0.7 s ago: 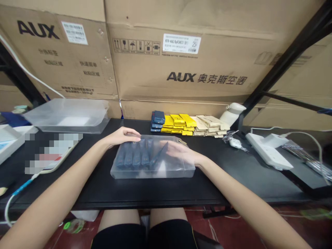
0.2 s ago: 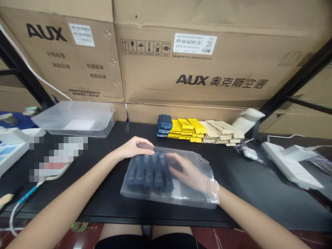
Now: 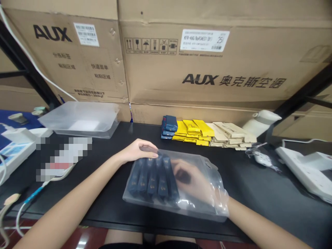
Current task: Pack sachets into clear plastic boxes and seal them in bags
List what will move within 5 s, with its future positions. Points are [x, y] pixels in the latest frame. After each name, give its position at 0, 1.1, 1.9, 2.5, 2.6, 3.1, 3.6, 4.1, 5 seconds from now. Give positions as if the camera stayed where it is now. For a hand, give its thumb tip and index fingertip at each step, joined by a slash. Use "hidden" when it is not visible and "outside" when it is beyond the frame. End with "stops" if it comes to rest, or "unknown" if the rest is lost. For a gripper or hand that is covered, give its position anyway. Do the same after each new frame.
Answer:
clear plastic box: [175, 184] [175, 191] [170, 177] [160, 165] [160, 165] [160, 165] [156, 162] [154, 162] [153, 162]
dark blue sachet: [172, 178] [169, 188] [160, 163] [160, 163] [160, 163] [160, 163] [157, 161] [154, 160] [154, 160]
dark blue sachet: [171, 121] [171, 121] [171, 121] [171, 121] [171, 121] [181, 116] [207, 163] [202, 150] [197, 159]
left hand: [157, 157]/[158, 152] [158, 160]/[159, 155] [154, 154]/[155, 148] [146, 144]/[148, 141] [146, 144]/[147, 142] [146, 144]/[147, 142] [143, 143]/[145, 140] stops
right hand: [174, 180]/[174, 178] [173, 188]/[162, 159] [179, 171]/[173, 163] [180, 129]/[181, 123] [169, 130]/[173, 118] [185, 121]/[185, 113] [202, 138]/[201, 147] [202, 141]/[204, 140] [197, 170]/[188, 154]

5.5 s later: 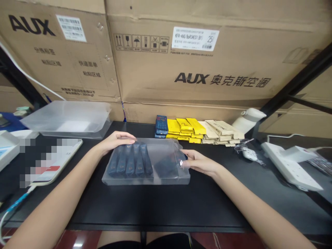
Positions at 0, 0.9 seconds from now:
right hand: [180, 165]/[172, 154] [176, 156]/[172, 156]

